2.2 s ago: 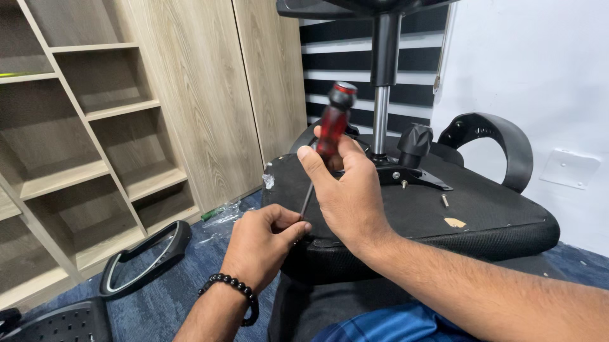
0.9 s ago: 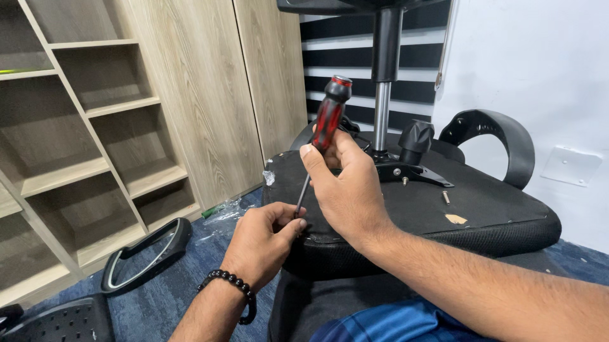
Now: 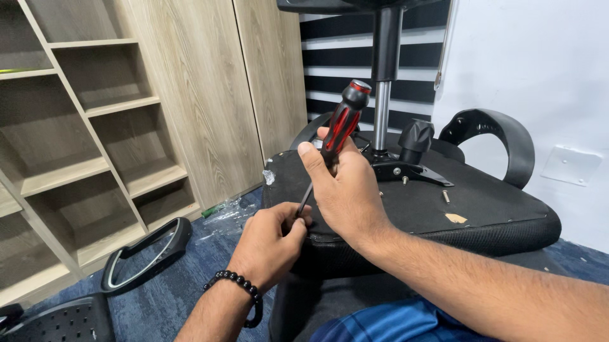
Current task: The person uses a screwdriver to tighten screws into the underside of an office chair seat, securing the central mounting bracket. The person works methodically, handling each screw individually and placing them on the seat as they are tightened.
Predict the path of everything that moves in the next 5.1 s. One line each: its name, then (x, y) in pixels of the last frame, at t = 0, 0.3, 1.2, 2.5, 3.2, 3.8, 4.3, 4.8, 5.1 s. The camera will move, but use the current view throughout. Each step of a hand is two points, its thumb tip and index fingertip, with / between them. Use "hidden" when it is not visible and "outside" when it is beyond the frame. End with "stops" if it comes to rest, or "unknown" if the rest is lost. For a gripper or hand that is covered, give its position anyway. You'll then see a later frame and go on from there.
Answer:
red and black screwdriver: (332, 145) (332, 144) (380, 119) (417, 142) (420, 148) (433, 138) (390, 159) (374, 152) (361, 150)
left hand: (302, 222)/(307, 215) (307, 223)/(300, 219) (314, 211)/(311, 202) (359, 210)/(350, 203) (359, 210)/(358, 201) (298, 182)/(294, 175) (352, 198)/(345, 191) (346, 196)/(349, 193) (342, 190)/(338, 187)
right hand: (304, 147)/(317, 137) (305, 148)/(311, 142) (357, 118)/(361, 119) (397, 129)/(395, 127) (404, 128)/(399, 143) (425, 117)/(410, 135) (376, 151)/(366, 168) (357, 152)/(363, 151) (343, 163)/(354, 154)

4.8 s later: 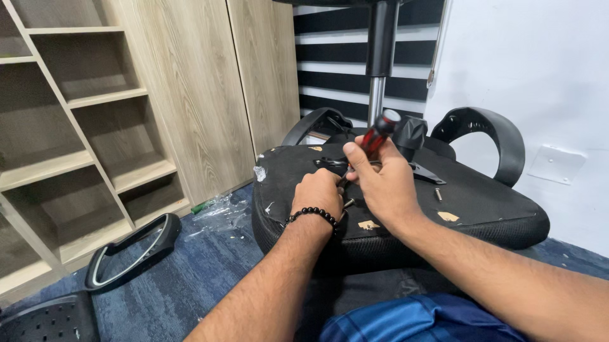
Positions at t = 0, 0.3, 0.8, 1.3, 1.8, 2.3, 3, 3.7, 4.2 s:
red and black screwdriver: (367, 148) (354, 146) (354, 146) (354, 139) (356, 137) (358, 136) (347, 130) stops
left hand: (338, 192)/(341, 190) (334, 186)/(331, 184) (338, 184)/(340, 181) (336, 183)/(335, 181) stops
right hand: (350, 148)/(356, 147) (336, 159)/(347, 150) (342, 159)/(351, 151) (338, 148)/(349, 141) (343, 146)/(343, 146) (345, 146)/(343, 145) (339, 160)/(338, 163) (337, 162)/(333, 161) (337, 165)/(333, 161)

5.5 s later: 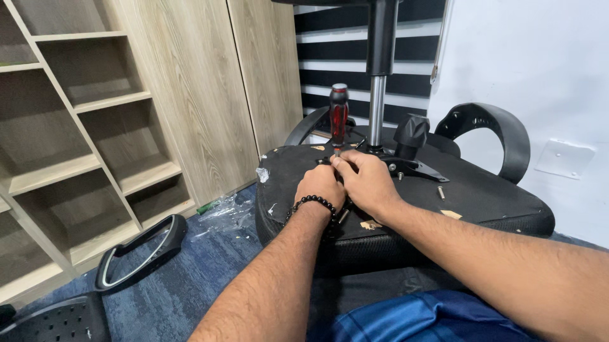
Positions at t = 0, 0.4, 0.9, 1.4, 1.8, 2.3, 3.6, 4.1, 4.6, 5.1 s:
red and black screwdriver: (338, 131) (341, 128) (346, 131) (359, 130) (351, 131) (355, 129) (341, 129) (344, 130) (335, 130) (337, 130)
right hand: (336, 160)/(334, 163) (338, 160)/(336, 164) (337, 160)/(335, 167) (343, 156)/(345, 169) (338, 159)/(337, 163) (343, 159)/(340, 158) (336, 160)/(334, 171) (342, 158)/(341, 154) outside/(432, 19) (414, 15)/(402, 16)

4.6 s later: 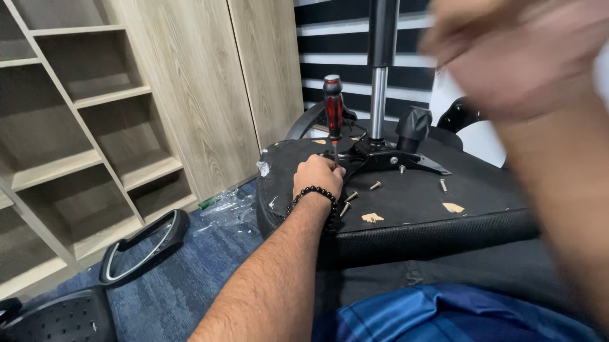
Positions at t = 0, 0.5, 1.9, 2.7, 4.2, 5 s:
red and black screwdriver: (334, 123) (336, 124) (338, 123) (323, 126) (342, 121) (348, 119)
right hand: outside/(431, 5) (413, 2)/(400, 4) (335, 140)/(338, 132) (318, 143)/(332, 133) (336, 150)/(338, 151) (339, 150)/(336, 162)

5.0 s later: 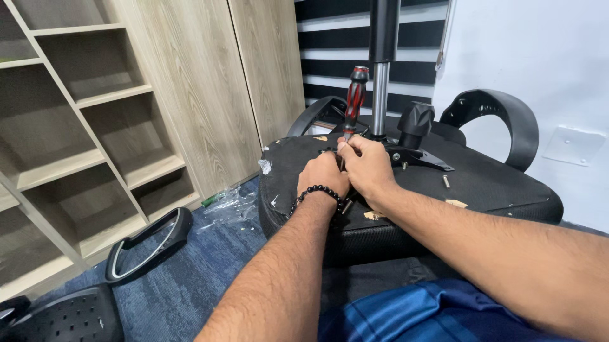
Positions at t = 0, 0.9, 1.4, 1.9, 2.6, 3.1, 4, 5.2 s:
right hand: (342, 146)/(339, 158) (343, 143)/(338, 145) (343, 140)/(339, 151) (342, 144)/(349, 141) (349, 144)/(345, 141) (344, 148)/(348, 142) (342, 142)/(341, 152) (343, 147)/(341, 146)

